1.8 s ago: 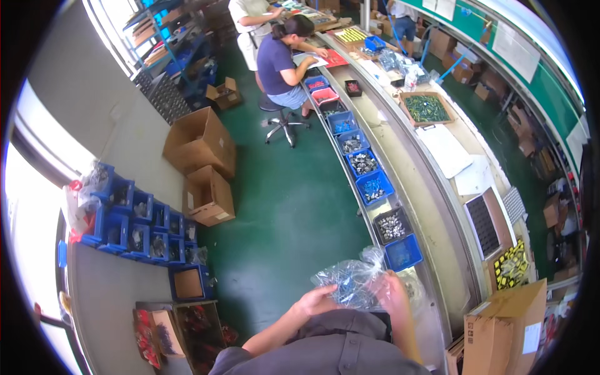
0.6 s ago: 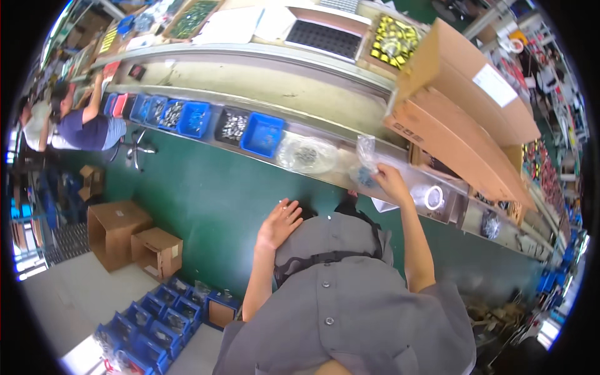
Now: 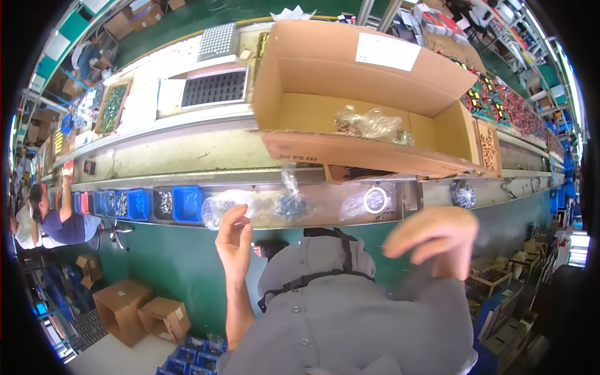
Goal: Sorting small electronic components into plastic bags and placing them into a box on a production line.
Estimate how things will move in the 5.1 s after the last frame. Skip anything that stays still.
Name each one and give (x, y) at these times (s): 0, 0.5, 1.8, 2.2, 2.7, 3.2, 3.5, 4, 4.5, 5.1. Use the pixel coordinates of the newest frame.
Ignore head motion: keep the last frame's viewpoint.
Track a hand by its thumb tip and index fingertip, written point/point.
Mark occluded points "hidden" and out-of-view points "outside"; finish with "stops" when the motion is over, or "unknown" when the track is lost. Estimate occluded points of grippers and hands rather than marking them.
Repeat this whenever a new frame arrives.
clear bag of red components: (352, 122) (362, 121) (301, 248) (264, 231) (251, 232) (246, 224) (249, 223) (247, 229) (250, 233) (248, 237)
left hand: (250, 228)/(243, 209) (321, 186)/(323, 151) (292, 263)/(277, 229) (252, 232)/(252, 220) (246, 227)/(244, 220) (246, 234)/(238, 228) (244, 233)/(241, 230) (244, 233)/(244, 232) (242, 231)/(240, 231) (242, 234)/(245, 235)
right hand: (416, 263)/(394, 254) (389, 113)/(389, 113) (339, 249)/(322, 241) (264, 202)/(257, 193) (252, 231)/(248, 221) (256, 231)/(250, 227) (257, 233)/(249, 230) (251, 231)/(242, 229) stops

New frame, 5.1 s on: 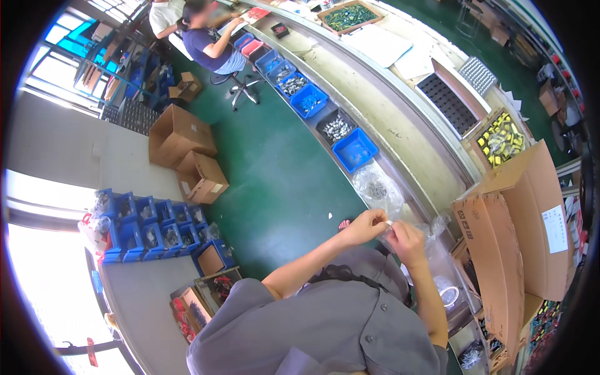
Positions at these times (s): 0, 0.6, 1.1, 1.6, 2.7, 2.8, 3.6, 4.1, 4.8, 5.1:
clear bag of red components: (387, 232) (376, 232) (364, 222) (363, 231) (422, 217) (421, 215) (410, 230) (418, 242) (406, 236) (402, 239)
left hand: (387, 226)/(386, 228) (374, 221)/(370, 221) (358, 218)/(360, 217) (352, 200)/(352, 199) (390, 238)/(405, 240) (389, 237)/(404, 239) (406, 225)/(408, 227) (392, 240)/(400, 239) (390, 221)/(394, 216) (403, 235)/(406, 223)
right hand: (394, 230)/(395, 226) (383, 232)/(383, 224) (360, 238)/(367, 241) (404, 261)/(394, 260) (415, 223)/(414, 223) (414, 222)/(413, 225) (414, 238)/(418, 234) (439, 237)/(435, 239) (421, 239)/(416, 244) (415, 229)/(409, 233)

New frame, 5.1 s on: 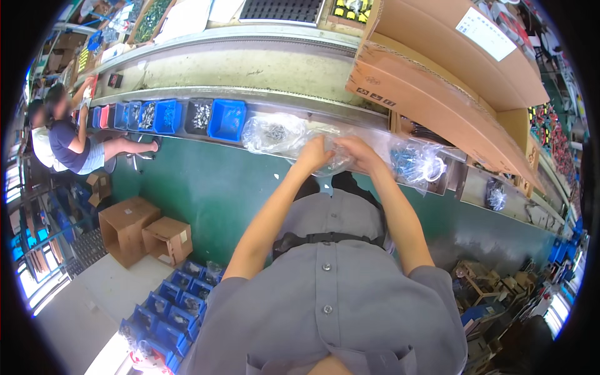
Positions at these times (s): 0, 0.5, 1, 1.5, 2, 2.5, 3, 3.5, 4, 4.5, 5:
clear bag of red components: (332, 155) (339, 154) (347, 149) (338, 131) (345, 142) (346, 142) (340, 144) (330, 139) (337, 142) (339, 146) (341, 146)
left hand: (329, 150)/(325, 138) (330, 149)/(333, 147) (327, 146)/(330, 149) (329, 140)/(333, 141) (314, 149)/(319, 150) (332, 153)/(331, 148) (336, 156)/(336, 145) (315, 150)/(319, 130) (328, 152)/(332, 146) (324, 155)/(322, 152) (332, 150)/(334, 146)
right hand: (335, 137)/(334, 145) (336, 137)/(329, 142) (351, 123)/(357, 129) (345, 133)/(351, 133) (354, 132)/(353, 133) (358, 131)/(357, 135) (350, 138)/(349, 135) (339, 149)/(333, 119) (349, 151)/(342, 145) (355, 149)/(352, 146) (358, 157)/(359, 156)

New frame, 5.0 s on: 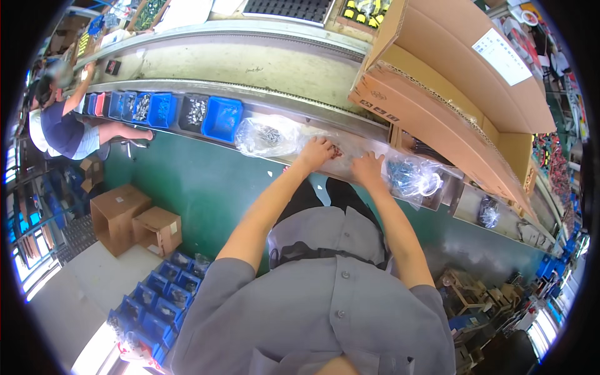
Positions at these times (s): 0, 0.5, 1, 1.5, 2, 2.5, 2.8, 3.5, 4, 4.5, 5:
clear bag of dark green components: hidden (472, 135) (472, 135) (472, 135) (492, 135) (447, 211) (344, 172) (313, 172) (330, 205) stops
left hand: (328, 156)/(330, 152) (323, 155)/(330, 138) (319, 155)/(323, 152) (313, 154)/(310, 151) (307, 158)/(311, 154) (360, 227)/(368, 189) (334, 173)/(337, 161) (319, 176)/(326, 161) (333, 177)/(330, 163) (331, 175)/(329, 162) (325, 180)/(325, 170)
right hand: (354, 165)/(355, 164) (343, 157)/(339, 141) (487, 286)/(479, 262) (482, 145)/(485, 147) (503, 138)/(503, 144) (487, 221)/(487, 224) (362, 186)/(382, 193) (336, 174)/(336, 162) (344, 169)/(341, 161) (341, 170)/(342, 163) (335, 185)/(338, 178)

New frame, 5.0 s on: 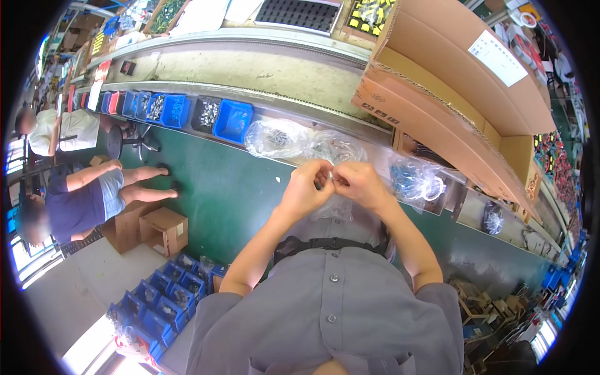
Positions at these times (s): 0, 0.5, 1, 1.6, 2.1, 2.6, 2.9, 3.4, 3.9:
clear bag of dark green components: (335, 202) (336, 205) (318, 218) (340, 227) (314, 209) (329, 218) (332, 218) (329, 224) (326, 222)
left hand: (327, 179)/(327, 169) (324, 184)/(322, 174) (318, 183)/(319, 180) (314, 205)/(323, 197) (308, 177)/(309, 175) (314, 191)/(316, 181) (312, 198)/(311, 190) (309, 200)/(310, 195) (307, 193)/(309, 189)
right hand: (336, 183)/(339, 176) (334, 190)/(334, 183) (326, 188)/(326, 181) (324, 208)/(316, 207) (315, 186)/(315, 182) (321, 190)/(319, 186) (321, 190)/(316, 184) (320, 199)/(313, 191) (318, 196)/(309, 194)

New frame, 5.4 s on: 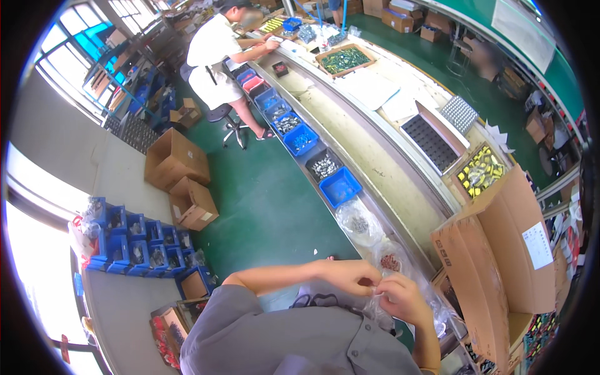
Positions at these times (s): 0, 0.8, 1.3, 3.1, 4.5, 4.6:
clear bag of dark green components: (378, 310) (374, 311) (371, 282) (405, 283) (379, 280) (381, 281)
left hand: (369, 295)/(368, 291) (367, 298)/(369, 293) (364, 264)/(362, 265) (402, 284)/(398, 279) (369, 258)/(374, 256) (368, 264)/(374, 262)
right hand: (383, 296)/(379, 291) (379, 297)/(375, 292) (377, 294)/(376, 289) (409, 284)/(411, 279) (405, 288)/(397, 290) (413, 285)/(405, 288)

